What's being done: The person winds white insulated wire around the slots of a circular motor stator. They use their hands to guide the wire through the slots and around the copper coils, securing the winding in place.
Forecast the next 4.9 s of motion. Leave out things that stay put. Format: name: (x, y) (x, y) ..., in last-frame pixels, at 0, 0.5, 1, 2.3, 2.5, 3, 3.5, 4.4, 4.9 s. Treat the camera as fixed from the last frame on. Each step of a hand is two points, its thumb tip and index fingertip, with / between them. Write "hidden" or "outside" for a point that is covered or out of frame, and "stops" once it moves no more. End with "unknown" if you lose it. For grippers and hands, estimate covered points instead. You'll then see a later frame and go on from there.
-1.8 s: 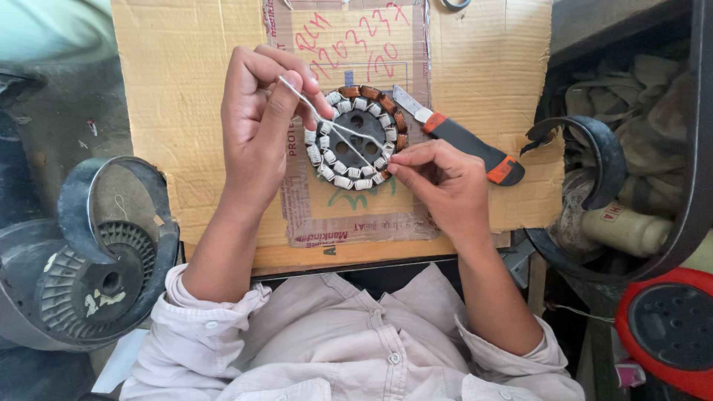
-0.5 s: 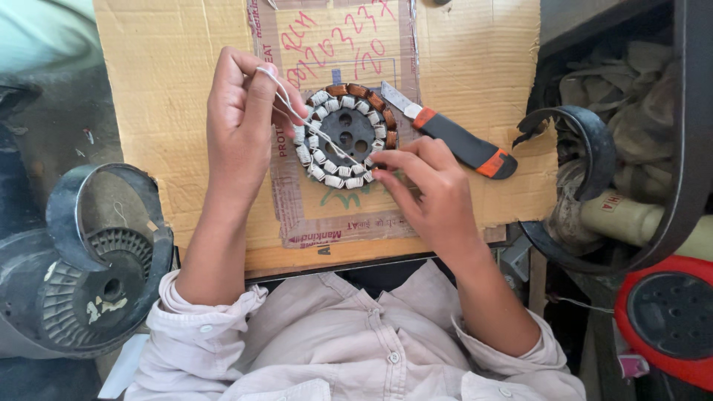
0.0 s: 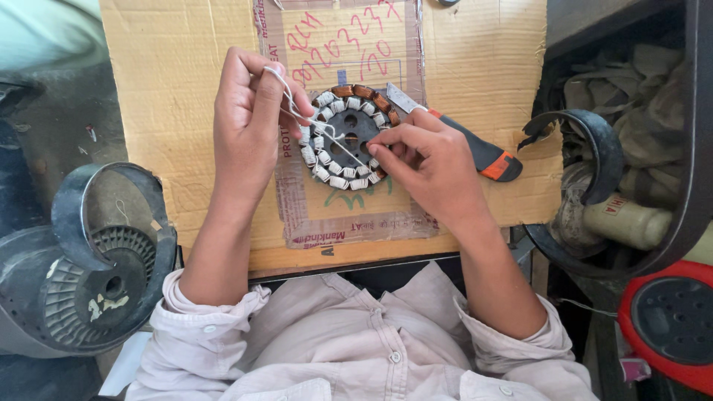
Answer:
white insulated wire (string): (316, 126) (316, 127) (316, 125) (380, 156) (384, 182) (430, 243) (431, 242) (431, 247) (424, 251)
left hand: (272, 67)/(277, 80) (274, 67)/(278, 78) (284, 67)/(284, 78) (344, 150)/(369, 120) (354, 160)/(381, 136) (370, 148)/(364, 138) (369, 178)/(379, 171) (367, 178)/(377, 176) (376, 182)/(371, 170)
right hand: (375, 152)/(376, 144) (387, 163)/(385, 154) (380, 171)/(378, 160) (416, 190)/(429, 181) (406, 230)/(413, 225) (484, 319)/(475, 307) (480, 316)/(475, 303) (478, 321)/(474, 308) (464, 333)/(467, 323)

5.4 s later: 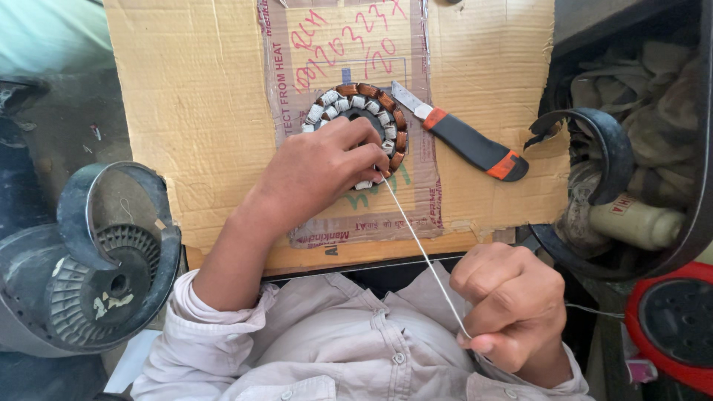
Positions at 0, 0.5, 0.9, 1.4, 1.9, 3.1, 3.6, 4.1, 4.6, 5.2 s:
white insulated wire (string): (424, 255) (429, 250) (375, 151) (363, 138) (353, 130) (344, 114) (333, 123) (327, 119) (328, 126) (328, 130)
left hand: (381, 180)/(377, 166) (389, 180)/(384, 170) (361, 121)/(344, 123) (337, 109)/(330, 112) (324, 100)/(318, 111) (315, 93)/(313, 100) (309, 86)/(302, 104) (300, 89)/(304, 107) stops
right hand: (471, 345)/(469, 333) (464, 328)/(461, 313) (420, 225)/(426, 200) (436, 191)/(437, 180) (426, 163)/(425, 149) (419, 147)/(426, 140) (380, 142)/(374, 124) (370, 133)/(366, 118) (368, 161)/(361, 147) (389, 184)/(398, 176)

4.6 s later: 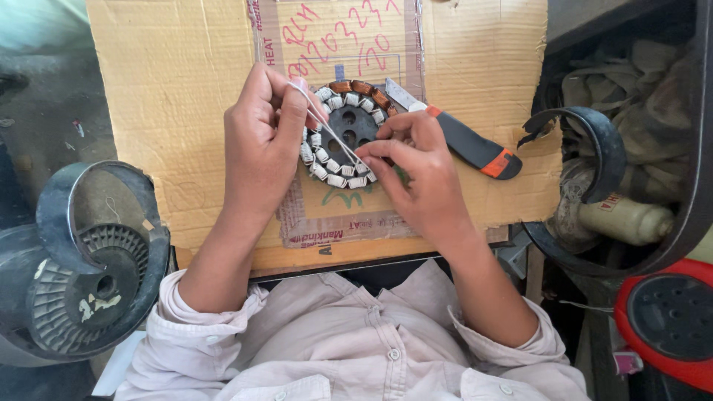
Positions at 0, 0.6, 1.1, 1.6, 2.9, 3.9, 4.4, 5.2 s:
white insulated wire (string): (326, 127) (326, 130) (324, 130) (324, 131) (326, 134) (378, 173) (417, 230) (420, 229)
left hand: (300, 83)/(300, 106) (300, 85)/(297, 109) (300, 84)/(299, 108) (300, 86)/(299, 110) (301, 86)/(300, 110) (339, 139)/(357, 125) (370, 175)/(375, 163) (375, 184)/(385, 168)
right hand: (367, 162)/(360, 148) (387, 185)/(396, 177) (391, 183)/(398, 174) (389, 152)/(386, 125) (387, 182)/(388, 176) (398, 216)/(407, 218) (453, 290)/(457, 289) (454, 287)/(459, 286)

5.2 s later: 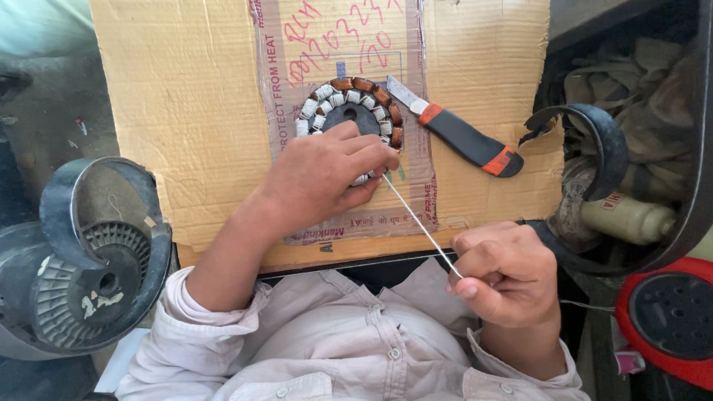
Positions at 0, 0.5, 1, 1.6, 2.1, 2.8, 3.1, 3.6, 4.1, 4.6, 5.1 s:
white insulated wire (string): (422, 226) (418, 238) (422, 211) (386, 124) (377, 114) (373, 114) (373, 114) (371, 115) (371, 116) (368, 117) (366, 112)
left hand: (377, 180)/(386, 165) (383, 181)/(387, 162) (389, 170)/(379, 158) (352, 109)/(337, 111) (348, 104)/(335, 104) (350, 106)/(335, 107) (350, 106)/(335, 106) (349, 108)/(336, 108) stops
right hand: (457, 284)/(460, 283) (452, 301)/(461, 301) (454, 250)/(461, 257) (431, 187)/(426, 180) (410, 173)/(395, 163) (410, 167)/(394, 136) (414, 168)/(396, 138) (414, 182)/(390, 150) (416, 180)/(395, 147) (398, 180)/(375, 157) (394, 169)/(368, 148)

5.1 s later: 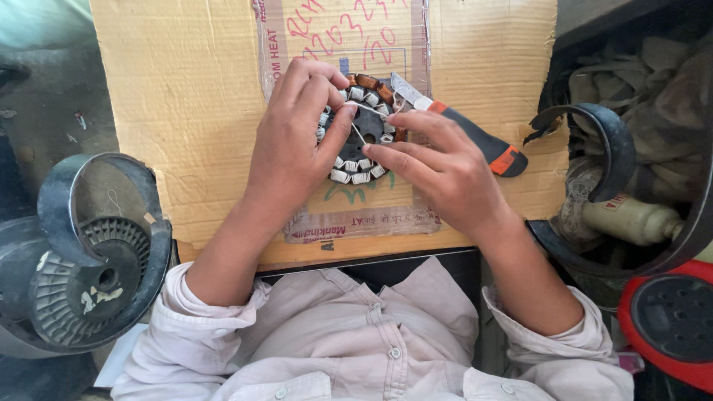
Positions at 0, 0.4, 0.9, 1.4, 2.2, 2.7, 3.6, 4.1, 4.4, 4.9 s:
white insulated wire (string): (368, 109) (368, 109) (353, 124) (354, 124) (355, 134) (355, 128) (390, 183) (422, 207) stops
left hand: (348, 109)/(335, 109) (350, 105)/(337, 103) (350, 105)/(338, 100) (348, 105)/(337, 101) (344, 106)/(331, 108) (343, 110)/(328, 112) (371, 152)/(360, 144) (381, 179)/(377, 161) (381, 176)/(375, 165) (391, 178)/(390, 162)
right hand: (396, 168)/(369, 146) (406, 125)/(407, 102) (373, 134)/(377, 119) (372, 130)/(379, 118) (379, 186)/(394, 167) (394, 184)/(401, 174) (406, 218)/(413, 227) (468, 236)/(474, 247) (470, 232)/(474, 243) (463, 233)/(470, 245)

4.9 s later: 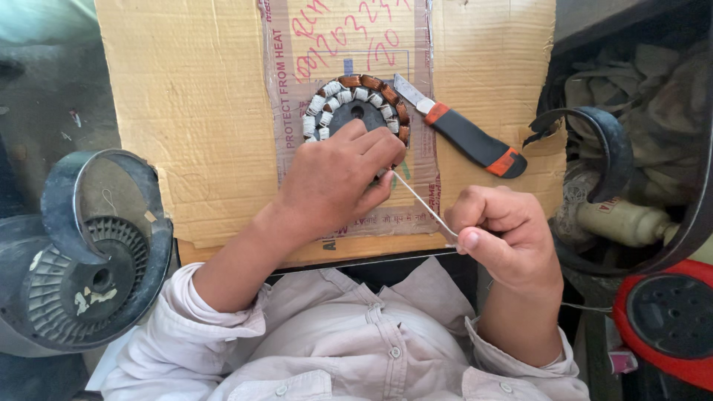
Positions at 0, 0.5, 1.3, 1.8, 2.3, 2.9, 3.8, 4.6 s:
white insulated wire (string): (424, 205) (421, 204) (420, 208) (400, 140) (376, 118) (363, 119) (355, 110) (352, 118)
left hand: (392, 177)/(391, 162) (386, 179)/(392, 161) (390, 183)/(393, 157) (370, 128)/(355, 124) (354, 108)/(335, 113) (355, 109)/(337, 112) (342, 98)/(324, 105) (341, 100)/(336, 100)
right hand: (464, 232)/(470, 244) (468, 233)/(473, 244) (462, 245)/(471, 255) (485, 174)/(503, 119) (398, 173)/(403, 165) (386, 179)/(391, 171) (400, 169)/(401, 152) (414, 146)/(421, 136)

